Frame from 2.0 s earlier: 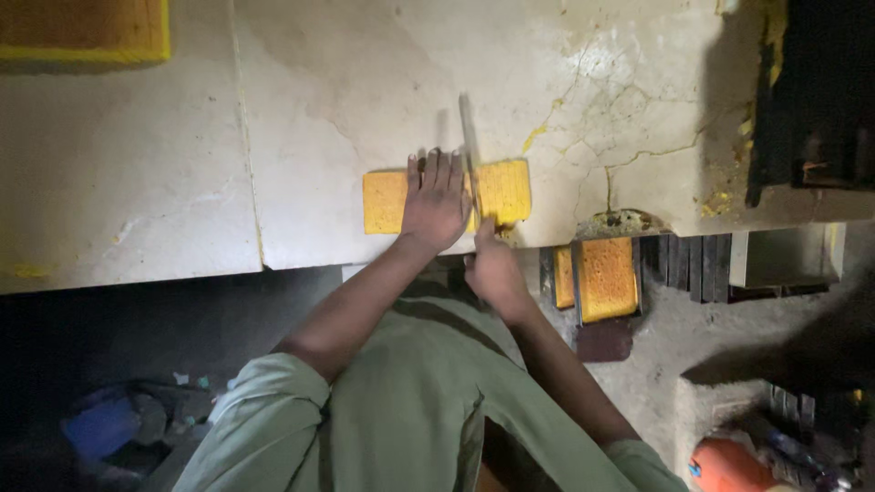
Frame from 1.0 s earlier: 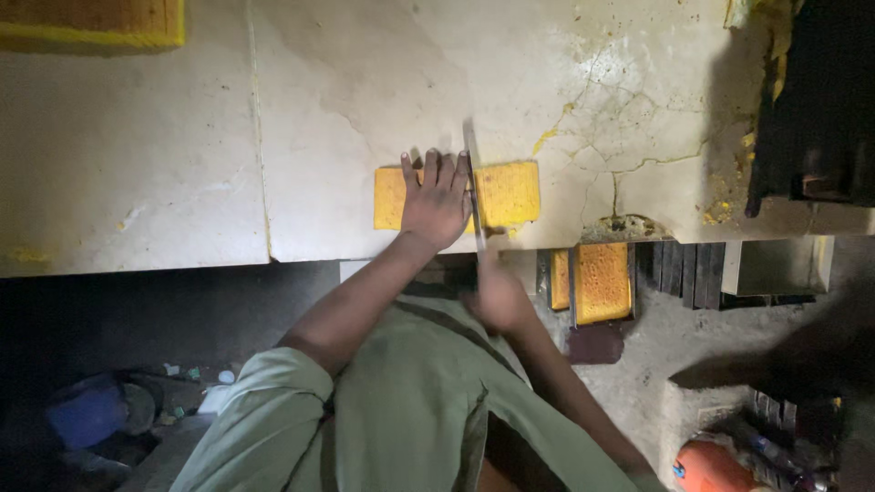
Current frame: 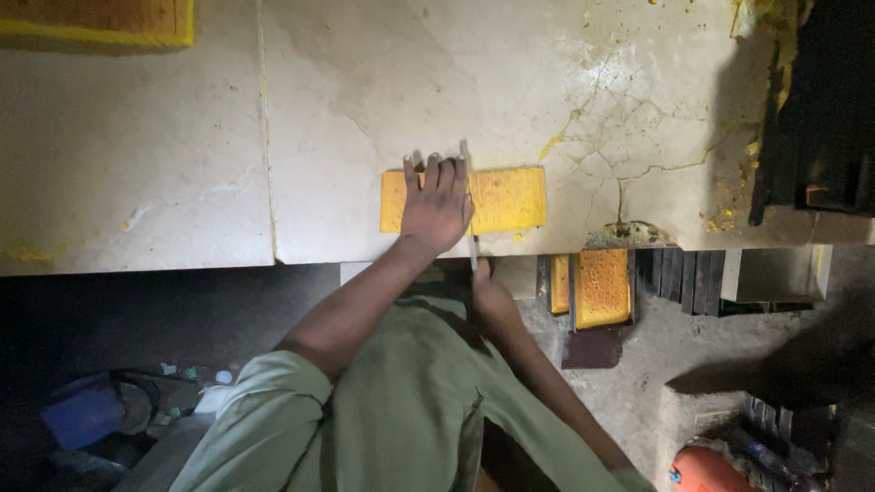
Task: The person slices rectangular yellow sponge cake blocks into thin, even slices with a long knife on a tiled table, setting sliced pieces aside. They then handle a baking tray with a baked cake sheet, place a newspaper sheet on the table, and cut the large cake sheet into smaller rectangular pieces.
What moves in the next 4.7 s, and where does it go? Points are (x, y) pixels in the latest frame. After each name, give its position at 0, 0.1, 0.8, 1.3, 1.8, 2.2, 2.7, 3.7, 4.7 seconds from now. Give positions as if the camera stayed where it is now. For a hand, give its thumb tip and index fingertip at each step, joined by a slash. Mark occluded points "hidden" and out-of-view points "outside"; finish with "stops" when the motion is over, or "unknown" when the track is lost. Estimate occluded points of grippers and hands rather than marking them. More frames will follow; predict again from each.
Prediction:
long knife with brown wooden handle: (472, 230) (472, 202) (465, 206) (470, 243) (454, 168) (461, 244) (450, 174) (452, 244) (437, 186)
left hand: (467, 201)/(458, 159) (465, 198)/(456, 156) (460, 199)/(450, 157) (455, 204)/(447, 159) (449, 194)/(441, 149) (448, 197)/(440, 155) (444, 199)/(437, 155) (437, 203)/(430, 158) (428, 197)/(420, 152)
right hand: (475, 294)/(485, 259) (468, 272)/(486, 234) (459, 274)/(478, 239) (465, 334)/(481, 293) (446, 244)/(468, 201) (467, 304)/(470, 305) (443, 255)/(462, 218) (445, 334)/(462, 294) (424, 253)/(445, 220)

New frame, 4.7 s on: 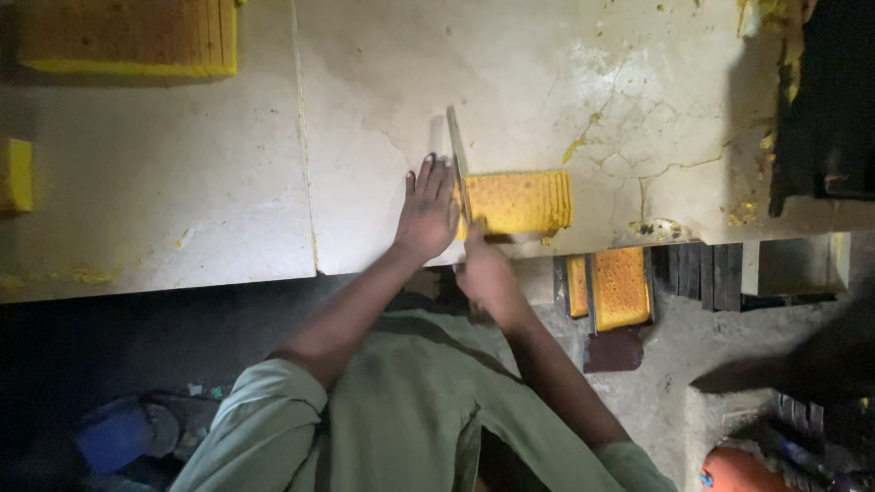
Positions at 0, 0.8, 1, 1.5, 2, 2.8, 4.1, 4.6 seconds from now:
long knife with brown wooden handle: (463, 194) (453, 177) (460, 233) (453, 178) (454, 241) (447, 239) (439, 184) (426, 189)
left hand: (456, 205)/(447, 163) (448, 203)/(439, 161) (449, 205)/(439, 166) (442, 204)/(434, 160) (443, 208)/(431, 163) (437, 208)/(428, 164) (420, 204)/(409, 165) (419, 208)/(414, 167)
right hand: (454, 259)/(472, 227) (449, 256)/(468, 216) (459, 296)/(469, 267) (447, 257)/(469, 213) (453, 325)/(468, 279) (449, 298)/(457, 288) (430, 261)/(452, 227) (423, 268)/(441, 227)

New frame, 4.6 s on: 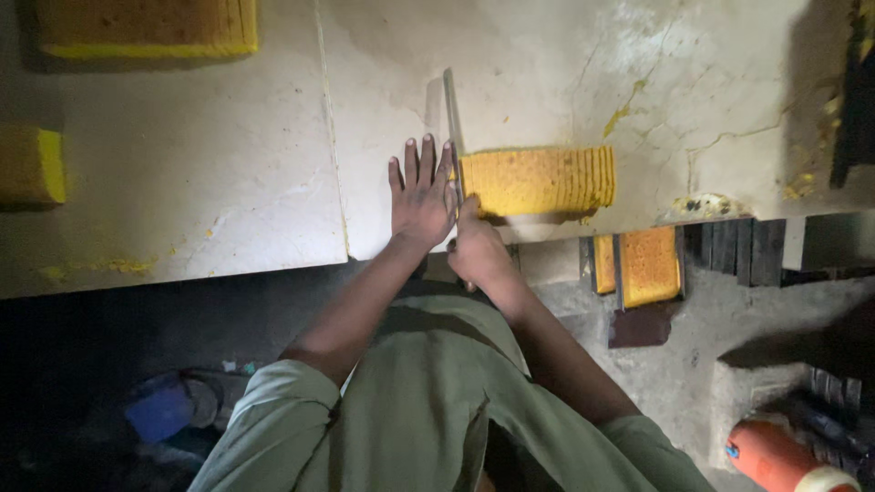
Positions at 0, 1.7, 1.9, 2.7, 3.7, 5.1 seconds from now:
yellow sponge cake block: (533, 182) (528, 177) (528, 177) (319, 148) (176, 85) (176, 85)
long knife with brown wooden handle: (457, 167) (638, 193) (624, 177) (382, 87) (529, 204) (670, 45)
right hand: (455, 250)/(473, 206) (634, 265)/(649, 251) (640, 245)/(646, 234) (403, 154)/(407, 141) (567, 240)/(574, 217) (703, 85)/(710, 75)

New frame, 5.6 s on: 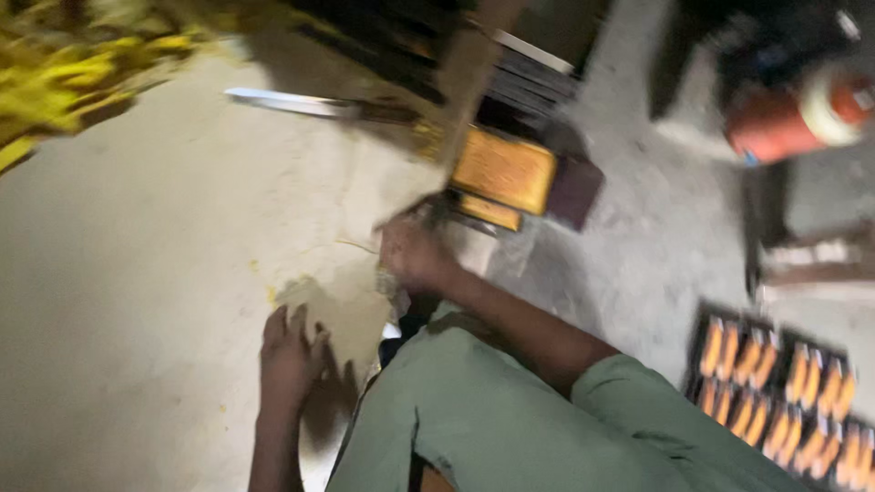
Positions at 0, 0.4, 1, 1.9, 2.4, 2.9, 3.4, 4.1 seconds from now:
black rectangular baking tray: (503, 171) (503, 171) (503, 171) (521, 183) (601, 291) (410, 308) (261, 321) (251, 324)
large yellow cake sheet with newspaper lining: (503, 171) (503, 171) (503, 171) (519, 181) (572, 280) (381, 312) (261, 317) (251, 324)
left hand: (328, 330)/(304, 302) (438, 245)/(412, 198) (430, 208)/(393, 160) (439, 204)/(409, 160) (465, 249)/(443, 194) (303, 436)/(260, 414) (291, 412)/(251, 411) (321, 315)/(278, 313)
right hand: (390, 253)/(384, 227) (536, 353)/(542, 342) (513, 222)/(514, 221) (518, 195)/(515, 193) (590, 283)/(611, 290) (407, 359)/(425, 326) (341, 348)/(339, 339) (390, 122)/(396, 107)

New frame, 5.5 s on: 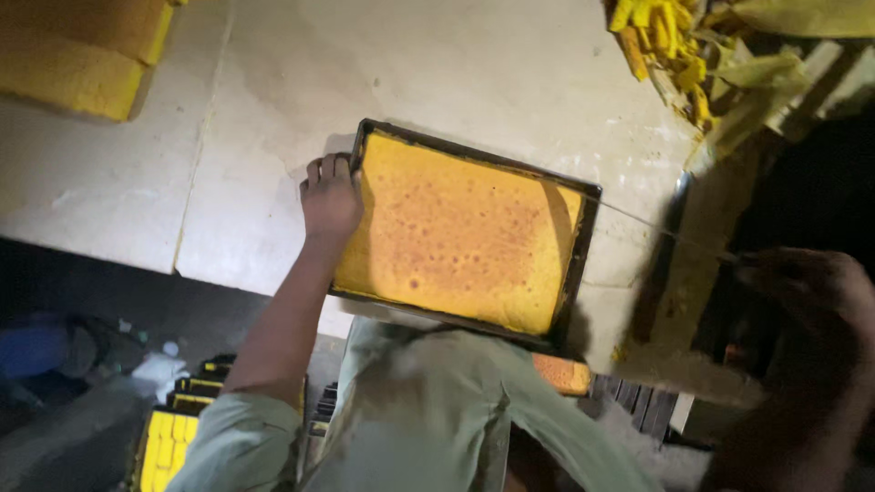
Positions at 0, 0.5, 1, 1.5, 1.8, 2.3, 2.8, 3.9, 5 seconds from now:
long dark knife with black handle: (684, 241) (639, 193) (498, 170) (559, 335) (534, 342) (572, 311) (575, 443) (510, 305) (391, 384)
left hand: (360, 177)/(347, 163) (351, 176)/(338, 163) (349, 175)/(334, 162) (350, 171)/(336, 162) (354, 171)/(340, 157) (360, 174)/(350, 158) (371, 183)/(362, 158) (367, 178)/(361, 162) (375, 114)/(380, 102)
right hand: (733, 266)/(734, 252) (698, 217)/(703, 206) (551, 197)/(555, 186) (630, 352)/(616, 338) (605, 367)/(603, 358) (625, 355)/(624, 337) outside (513, 406)/(520, 375) (420, 458)/(419, 427)

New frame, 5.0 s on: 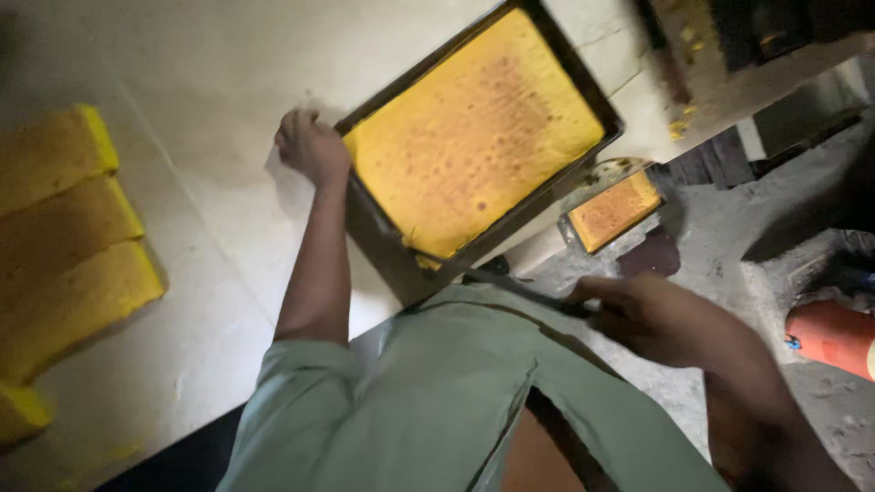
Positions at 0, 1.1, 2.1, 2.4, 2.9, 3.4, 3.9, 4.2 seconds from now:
long dark knife with black handle: (526, 292) (680, 8) stops
black rectangular baking tray: (476, 134) (464, 140) (425, 144) (432, 147) (433, 159) (380, 33) outside outside
large yellow cake sheet with newspaper lining: (474, 134) (482, 124) hidden hidden hidden (461, 161) stops
left hand: (318, 119)/(314, 105) (329, 157)/(331, 183) (328, 228)/(323, 235) (339, 222)/(338, 241) (320, 217)/(324, 219) (294, 192)/(243, 150) (500, 147)/(494, 116) (536, 164)/(535, 142)
right hand: (598, 322)/(576, 304) (520, 16)/(529, 19) (532, 127)/(553, 138) (540, 120)/(567, 144) (546, 117)/(561, 136) (569, 20)/outside outside outside

